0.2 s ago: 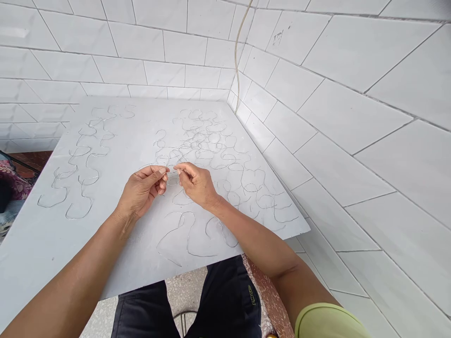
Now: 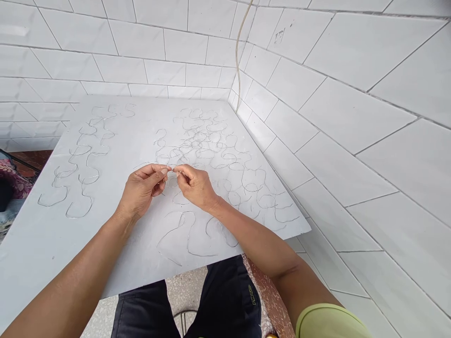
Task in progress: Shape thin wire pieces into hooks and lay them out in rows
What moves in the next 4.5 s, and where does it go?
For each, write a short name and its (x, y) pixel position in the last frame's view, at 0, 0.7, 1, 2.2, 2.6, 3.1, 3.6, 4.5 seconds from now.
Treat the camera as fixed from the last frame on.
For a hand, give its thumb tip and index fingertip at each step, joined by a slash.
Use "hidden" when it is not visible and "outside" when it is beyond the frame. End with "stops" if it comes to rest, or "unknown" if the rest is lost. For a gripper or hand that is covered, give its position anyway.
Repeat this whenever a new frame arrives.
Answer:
thin wire piece: (172, 172) (179, 181) (176, 176) (176, 181) (172, 175) (176, 180) (178, 173) (183, 170)
left hand: (169, 171)/(170, 171) (174, 180)/(175, 184) (170, 178)/(173, 184) (176, 181)/(175, 190) (167, 177)/(169, 184) (172, 181)/(173, 188) (167, 172)/(170, 179) (181, 176)/(183, 184)
right hand: (179, 175)/(173, 176) (177, 173)/(167, 165) (179, 171)/(172, 174) (183, 178)/(174, 180) (187, 176)/(173, 176) (188, 179)/(178, 181) (187, 167)/(194, 178) (185, 163)/(199, 179)

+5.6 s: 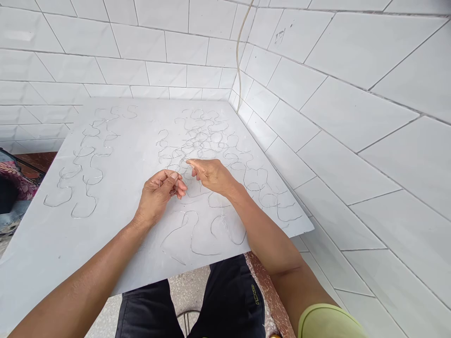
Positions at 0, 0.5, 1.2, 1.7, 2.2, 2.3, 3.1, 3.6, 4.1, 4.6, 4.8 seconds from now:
thin wire piece: (183, 169) (187, 163) (176, 170) (179, 173) (179, 172) (179, 172) (178, 169) (177, 166) (174, 166) (156, 167) (144, 160)
left hand: (179, 173)/(182, 181) (178, 172)/(183, 178) (172, 171)/(178, 178) (176, 182)/(181, 186) (176, 180)/(181, 181) (175, 180)/(180, 181) (172, 176)/(175, 180) (172, 173)/(174, 179) (158, 168)/(165, 172) (150, 167)/(160, 171) (147, 169)/(155, 172)
right hand: (196, 169)/(187, 171) (198, 160)/(189, 160) (182, 174)/(177, 175) (186, 171)/(180, 174) (188, 169)/(180, 173) (189, 169)/(181, 173) (186, 164)/(184, 172) (184, 168)/(187, 175) (186, 159)/(189, 169) (173, 157)/(180, 165) (158, 147)/(167, 155)

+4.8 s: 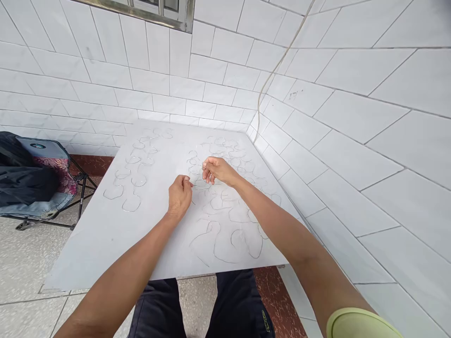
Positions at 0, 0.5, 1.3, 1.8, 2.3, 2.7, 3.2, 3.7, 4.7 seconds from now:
thin wire piece: (197, 171) (166, 151) (167, 144) stops
thin wire piece: (193, 161) (193, 161) (193, 161) (193, 161) (192, 161) (196, 161) (199, 161) (197, 164) (206, 181)
left hand: (186, 179)/(191, 182) (188, 183)/(190, 181) (190, 184)/(191, 182) (182, 180)/(183, 176) (181, 179)/(182, 176) (181, 178)/(182, 176) (185, 177)/(185, 177) (191, 171)/(193, 173) (206, 179)/(207, 185)
right hand: (200, 163)/(204, 170) (167, 146)/(171, 148) (170, 142)/(173, 144) (205, 165)/(207, 165) (196, 162)/(197, 160) (198, 161)/(201, 159) (208, 154)/(210, 154) (204, 163)/(207, 166) (215, 181)/(221, 192)

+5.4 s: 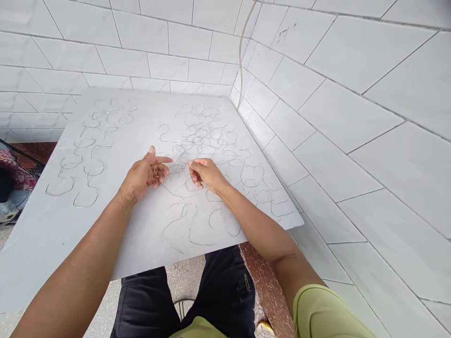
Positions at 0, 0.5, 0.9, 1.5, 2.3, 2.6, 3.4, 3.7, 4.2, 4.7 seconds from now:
left hand: (158, 151)/(171, 164) (168, 162)/(174, 161) (171, 159)/(175, 161) (173, 168)/(179, 168) (178, 170)/(181, 166) (178, 170)/(180, 165) (178, 170)/(182, 175) (179, 168)/(180, 178) (173, 167)/(177, 168) (174, 174)/(181, 177)
right hand: (186, 162)/(193, 173) (191, 155)/(191, 167) (180, 166)/(183, 180) (182, 169)/(177, 174) (183, 171)/(177, 173) (183, 171)/(179, 179) (181, 173)/(179, 181) (181, 173)/(181, 184) (182, 173)/(177, 179) (183, 173)/(178, 179)

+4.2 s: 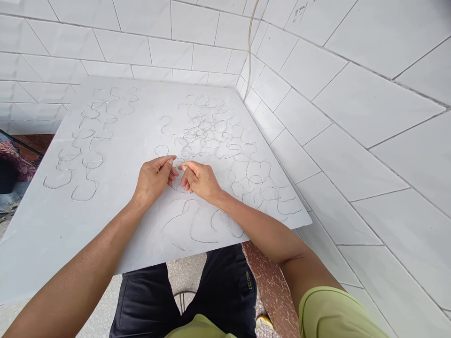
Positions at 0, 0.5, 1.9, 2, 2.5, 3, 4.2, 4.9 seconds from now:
left hand: (174, 161)/(179, 162) (175, 168)/(182, 172) (179, 164)/(186, 167) (181, 165)/(187, 169) (182, 164)/(193, 175) (184, 175)/(184, 178) (184, 167)/(186, 175) (175, 160)/(177, 166)
right hand: (183, 167)/(178, 173) (184, 168)/(179, 174) (190, 156)/(184, 164) (192, 156)/(185, 152) (193, 164)/(179, 160) (196, 167)/(185, 167) (196, 169)/(189, 175) (196, 169)/(186, 172)

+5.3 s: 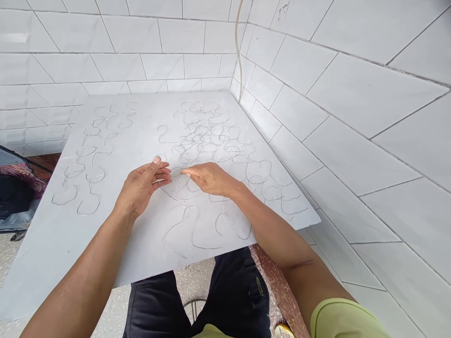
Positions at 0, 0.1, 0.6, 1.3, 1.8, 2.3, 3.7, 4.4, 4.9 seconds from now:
left hand: (164, 163)/(171, 168) (172, 172)/(174, 174) (179, 179)/(178, 183) (177, 180)/(179, 173) (176, 179)/(177, 171) (183, 182)/(182, 174) (177, 173)/(175, 166) (175, 171)/(176, 174) (173, 171)/(175, 174)
right hand: (191, 175)/(183, 179) (191, 176)/(183, 182) (191, 173)/(189, 180) (193, 168)/(185, 171) (194, 170)/(191, 177) (194, 168)/(192, 173) (191, 154)/(189, 166) (182, 174)/(187, 184) (186, 170)/(184, 178)

